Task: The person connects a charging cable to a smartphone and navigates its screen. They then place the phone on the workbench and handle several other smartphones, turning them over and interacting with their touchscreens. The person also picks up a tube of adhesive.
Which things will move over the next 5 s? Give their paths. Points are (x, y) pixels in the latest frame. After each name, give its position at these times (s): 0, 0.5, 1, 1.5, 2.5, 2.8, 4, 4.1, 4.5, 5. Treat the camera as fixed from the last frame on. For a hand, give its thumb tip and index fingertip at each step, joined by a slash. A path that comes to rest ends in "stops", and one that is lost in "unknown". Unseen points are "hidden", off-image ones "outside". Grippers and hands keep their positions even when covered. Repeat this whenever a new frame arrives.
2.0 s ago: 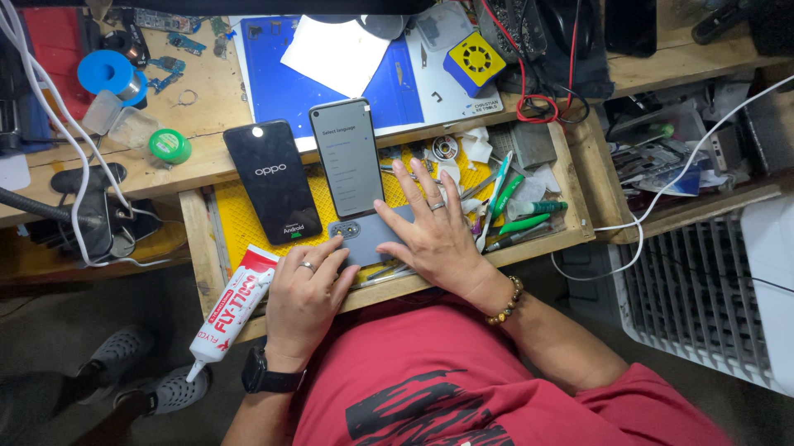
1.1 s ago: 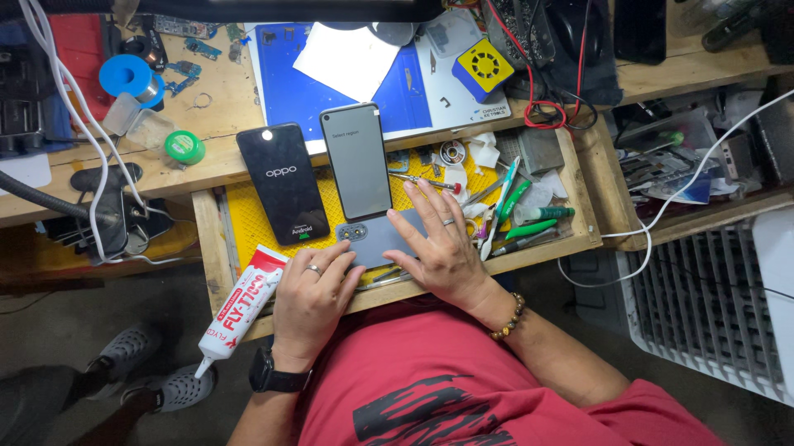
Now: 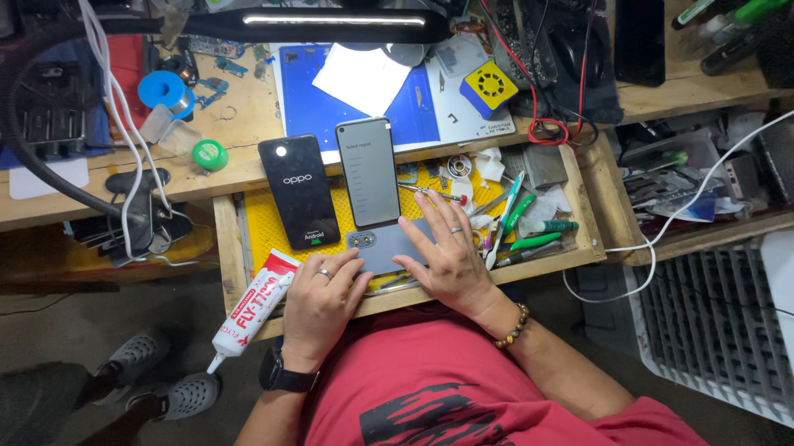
cream-backed smartphone with purple-tinted screen: hidden hidden hidden hidden (98, 318) (255, 270) (374, 243) (376, 241) (424, 241) (427, 234)
left hand: (366, 276)/(359, 262) (365, 275)/(358, 261) (364, 275)/(357, 262) (366, 277)/(357, 261) (365, 283)/(357, 260) (348, 281)/(344, 273) (336, 252)/(383, 245) (352, 257)/(378, 239) (422, 287)/(398, 236) (409, 277)/(396, 235)
right hand: (397, 261)/(402, 219) (397, 260)/(401, 219) (397, 261)/(400, 219) (389, 258)/(391, 214) (167, 309)/(161, 303) (316, 260)/(298, 242) (416, 240)/(392, 214) (406, 261)/(389, 208) (442, 219)/(391, 208) (442, 205)/(389, 207)

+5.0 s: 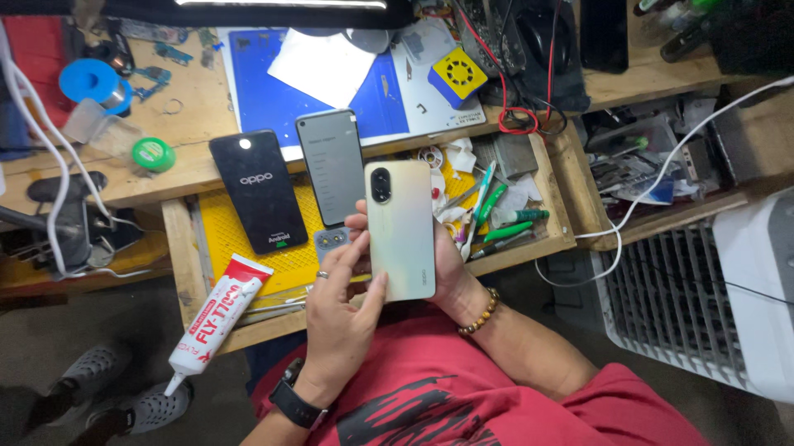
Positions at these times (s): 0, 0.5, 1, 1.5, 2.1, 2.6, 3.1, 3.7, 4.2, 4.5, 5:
cream-backed smartphone with purple-tinted screen: (401, 230) (382, 221) (372, 229) (421, 165) (443, 139) stops
left hand: (384, 276)/(368, 233) (377, 275)/(356, 224) (386, 296)/(366, 227) (381, 251)/(373, 206) (349, 274)/(348, 254) (355, 277)/(352, 256) (372, 287)/(367, 281) (369, 292)/(355, 291) (371, 297)/(356, 297) (373, 295)/(359, 295) (374, 291)/(361, 287)
right hand: (415, 199)/(360, 203) (416, 175)/(342, 197) (390, 223)/(363, 194) (451, 168)/(443, 145) (466, 145)/(467, 123) (465, 156)/(477, 128) (398, 249)/(390, 230) (369, 286)/(353, 265) (368, 286)/(354, 268) (365, 272)/(352, 234) (341, 245)/(349, 173)

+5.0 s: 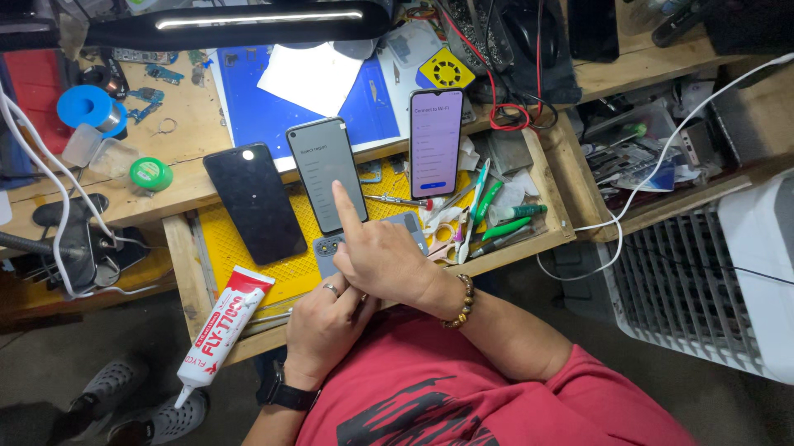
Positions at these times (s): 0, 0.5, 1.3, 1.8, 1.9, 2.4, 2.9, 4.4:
right hand: (341, 250)/(345, 179) (342, 252)/(343, 183) (341, 264)/(339, 199) (429, 214)/(427, 168) (443, 214)/(439, 170) (430, 240)/(449, 193) (420, 245)/(447, 187) (421, 258)/(448, 192)

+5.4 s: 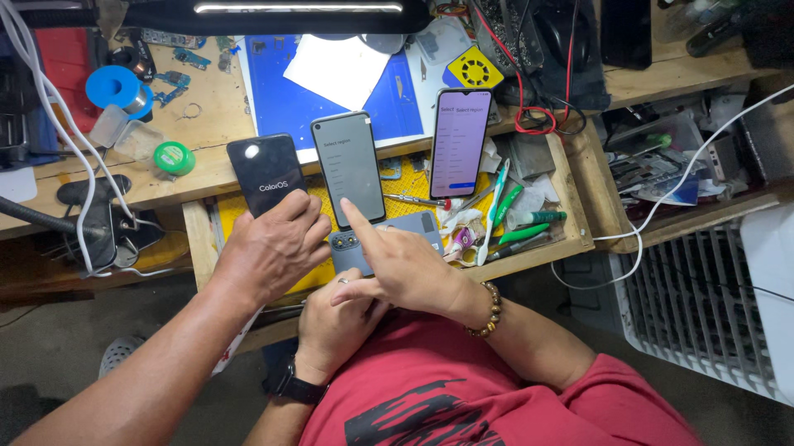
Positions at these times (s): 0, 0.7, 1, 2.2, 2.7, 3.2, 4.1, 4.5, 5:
left hand: (390, 301)/(369, 299) (385, 298)/(378, 292) (389, 292)/(378, 292) (389, 291)/(379, 293) (383, 289)/(371, 286) stops
right hand: (338, 303)/(348, 199) (382, 314)/(362, 234) (432, 239)/(453, 184) (406, 270)/(421, 221) (379, 279)/(375, 246) (418, 246)/(445, 192) (405, 267)/(427, 211) (394, 282)/(403, 242) (394, 283)/(403, 245)

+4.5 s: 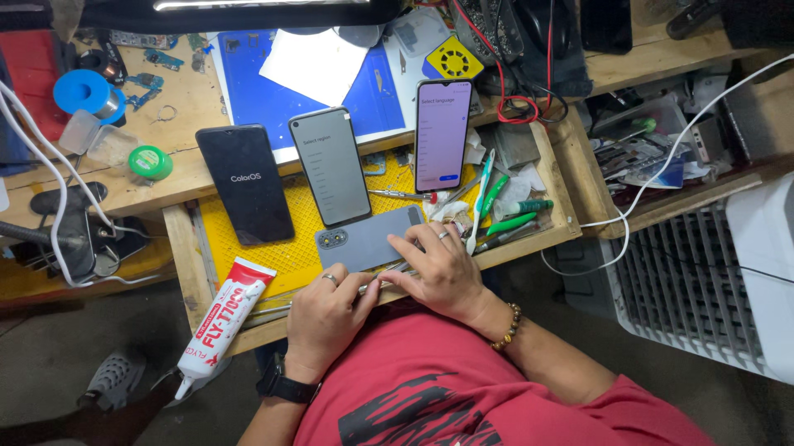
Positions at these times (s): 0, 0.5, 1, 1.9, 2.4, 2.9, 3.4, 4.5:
right hand: (385, 278)/(392, 238) (384, 279)/(392, 240) (384, 279)/(392, 241) (382, 278)/(381, 251) (380, 288)/(381, 245) (405, 231)/(430, 173) (413, 228)/(444, 169) (379, 298)/(394, 230)

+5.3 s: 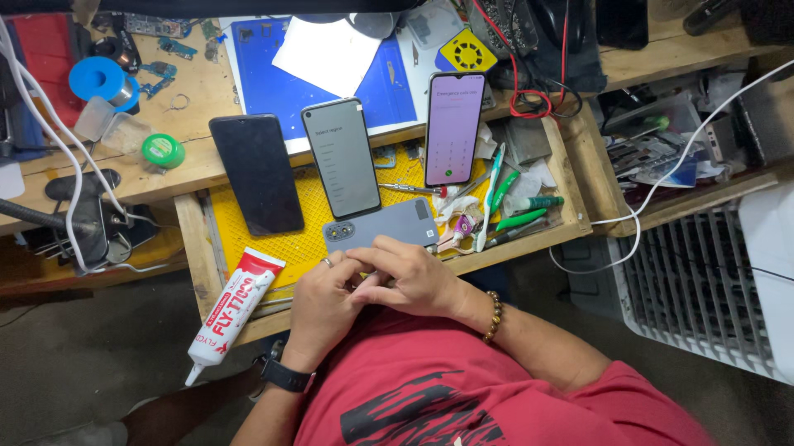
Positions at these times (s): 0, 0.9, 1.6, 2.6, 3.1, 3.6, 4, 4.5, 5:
right hand: (358, 299)/(349, 253) (358, 305)/(354, 264) (358, 306)/(353, 265) (358, 306)/(354, 268) (358, 305)/(355, 267) (358, 306)/(353, 265) (405, 234)/(434, 170) (353, 308)/(340, 258) (358, 306)/(344, 253)

